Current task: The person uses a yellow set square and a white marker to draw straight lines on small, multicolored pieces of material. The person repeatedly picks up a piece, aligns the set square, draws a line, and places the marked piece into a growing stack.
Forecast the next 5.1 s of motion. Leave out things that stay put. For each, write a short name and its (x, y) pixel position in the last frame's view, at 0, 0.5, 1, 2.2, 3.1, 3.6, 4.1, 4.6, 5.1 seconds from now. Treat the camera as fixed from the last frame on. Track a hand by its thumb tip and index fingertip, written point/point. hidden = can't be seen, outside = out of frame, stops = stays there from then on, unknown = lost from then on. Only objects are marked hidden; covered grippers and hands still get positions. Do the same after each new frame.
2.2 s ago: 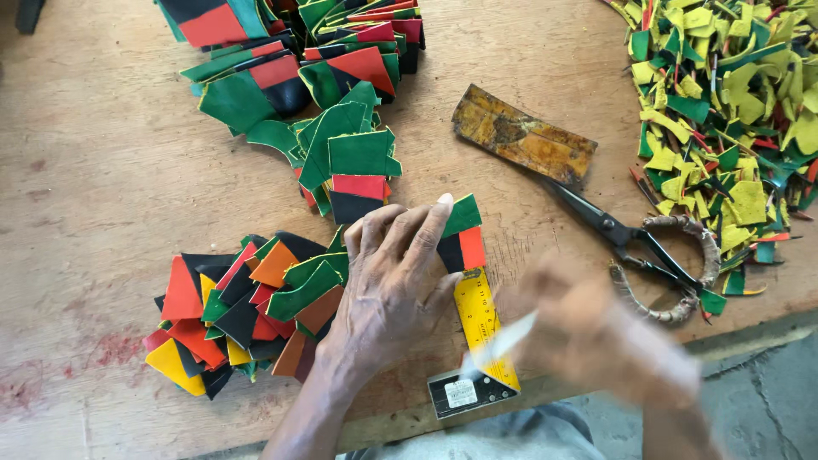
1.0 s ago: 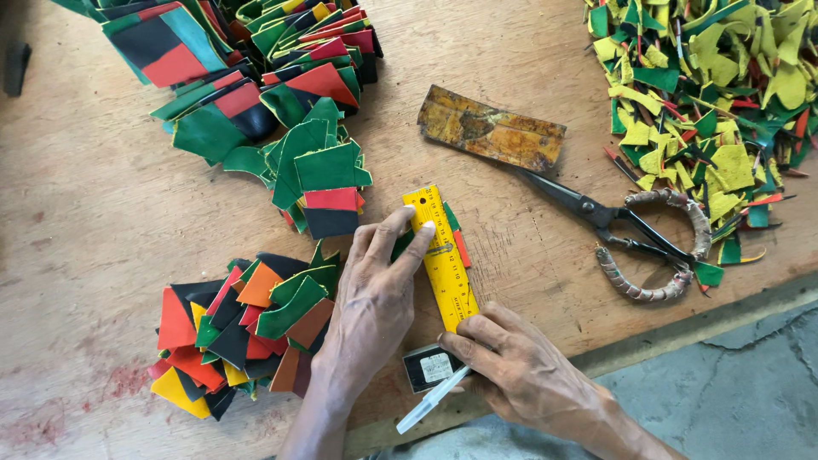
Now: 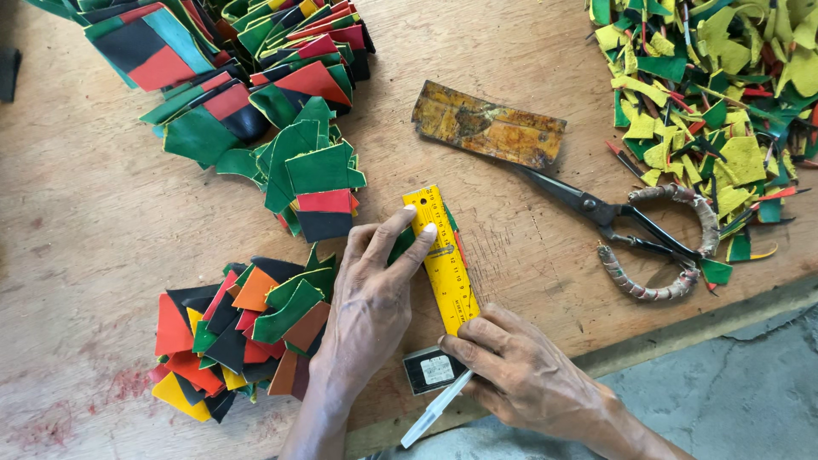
yellow set square: (451, 284) (451, 282) (450, 282) (451, 282) (453, 288) (451, 292) (453, 292) (450, 289) (531, 267)
white marker pen: (438, 405) (441, 405) (442, 404) (444, 406) (577, 297) (525, 214) (532, 243) (458, 380) (524, 355)
left hand: (397, 275)/(431, 229) (396, 275)/(432, 229) (396, 277)/(432, 231) (395, 277)/(433, 230) (443, 284)/(429, 232) (444, 287)/(432, 228) (445, 288)/(433, 229) (420, 278)/(427, 224) (416, 268)/(393, 202)
right hand: (471, 391)/(444, 343) (472, 391)/(445, 342) (472, 391)/(445, 342) (475, 390)/(446, 343) (504, 283)/(490, 268) (462, 219)/(459, 206) (466, 243)/(463, 230) (484, 371)/(457, 337) (522, 378)/(515, 320)

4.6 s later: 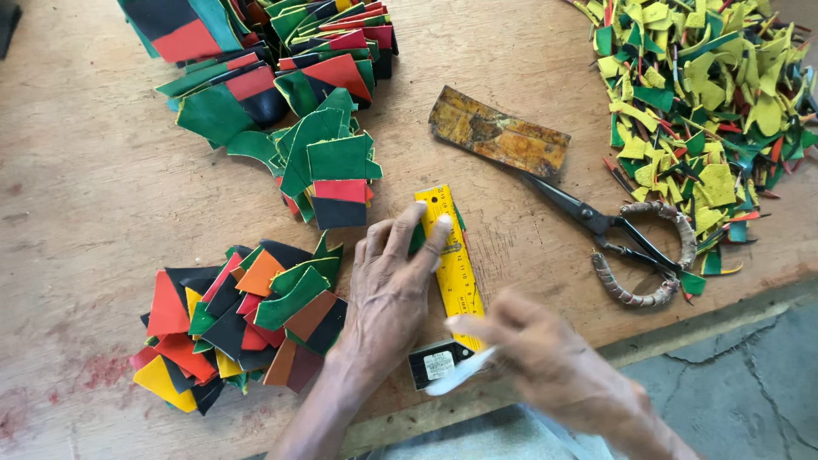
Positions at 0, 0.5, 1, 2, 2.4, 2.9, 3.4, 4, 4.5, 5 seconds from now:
yellow set square: (459, 282) (532, 268) (533, 267) (460, 302) (459, 304) (461, 303) (475, 304) (461, 301) stops
white marker pen: (463, 371) (523, 351) (533, 361) (441, 422) (441, 422) (450, 424) (479, 419) (447, 414) stops
green, red and black patchwork piece: (438, 236) (446, 242) (460, 265) (466, 259) (467, 258) (466, 258) (459, 262) (466, 257) stops
left hand: (430, 271)/(443, 219) (430, 259)/(419, 192) (439, 305)/(457, 243) (420, 270)/(435, 225) (422, 271)/(431, 228) (411, 269)/(429, 231) (404, 268)/(430, 231) (421, 259)/(427, 229) stops
right hand: (487, 363)/(463, 329) (521, 373)/(515, 317) (533, 366)/(522, 320) (459, 420)/(448, 364) (464, 421)/(450, 366) (473, 419)/(457, 366) (500, 420)/(478, 364) (479, 413)/(457, 363) stops

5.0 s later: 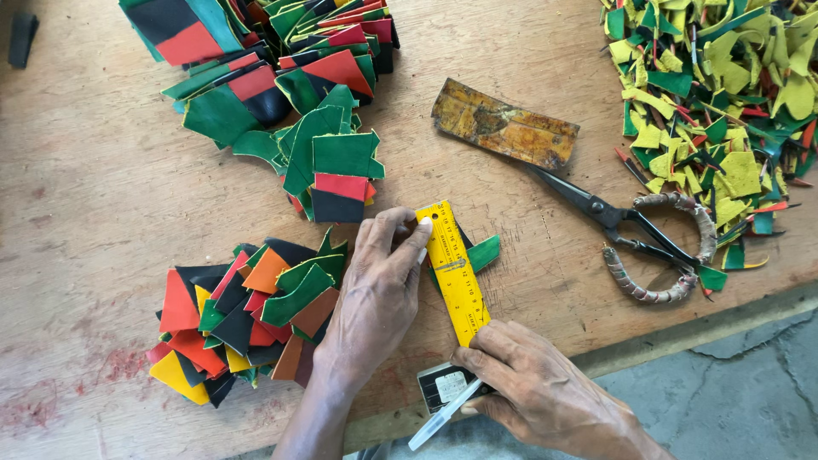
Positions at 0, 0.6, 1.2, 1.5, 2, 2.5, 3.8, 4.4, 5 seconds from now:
yellow set square: (463, 298) (464, 297) (465, 299) (465, 297) (466, 297) (467, 298) (548, 274) (538, 263) (538, 256)
white marker pen: (447, 413) (449, 409) (599, 300) (567, 284) (554, 267) (535, 233) (507, 353) (500, 342) (498, 336)
green, red and black patchwork piece: (468, 253) (467, 252) (466, 252) (465, 250) (466, 248) (466, 253) (454, 263) (347, 195) (315, 168)
left hand: (422, 258)/(428, 223) (422, 258)/(428, 223) (450, 281)/(429, 222) (451, 300)/(442, 230) (454, 297)/(444, 229) (453, 300)/(442, 231) (452, 307)/(430, 227) (355, 248)/(323, 155) (332, 222)/(291, 115)
right hand: (476, 411)/(458, 357) (477, 409)/(457, 355) (525, 296)/(515, 281) (500, 284)/(503, 272) (489, 266)/(488, 256) (475, 233)/(476, 222) (521, 357)/(515, 323) (513, 339)/(504, 307) (515, 338)/(503, 304)

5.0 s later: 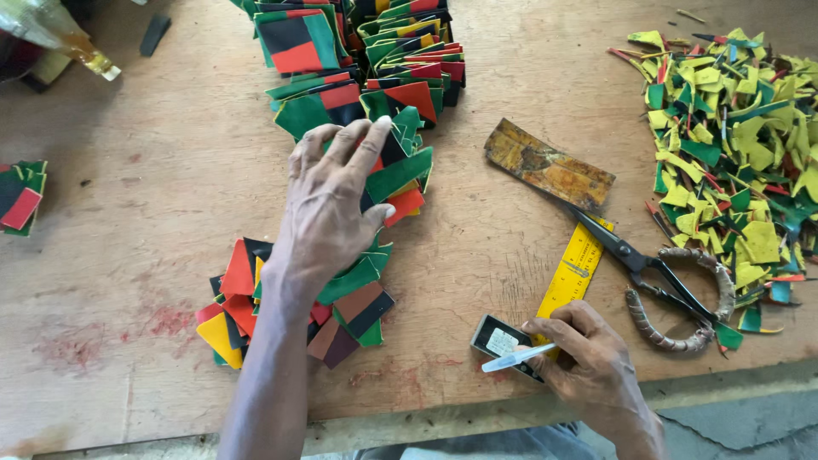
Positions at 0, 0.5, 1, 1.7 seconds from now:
white marker pen: (521, 356) (524, 356) (554, 363) (600, 145)
rusty metal template plate: (550, 166) (550, 166) (550, 166) (534, 180)
left hand: (393, 218)/(385, 120) (383, 215)/(357, 131) (387, 225)/(364, 171) (399, 195)/(381, 141)
right hand: (538, 361)/(530, 326) (537, 361)/(534, 326) (542, 341)/(546, 312) (574, 176)/(595, 172)

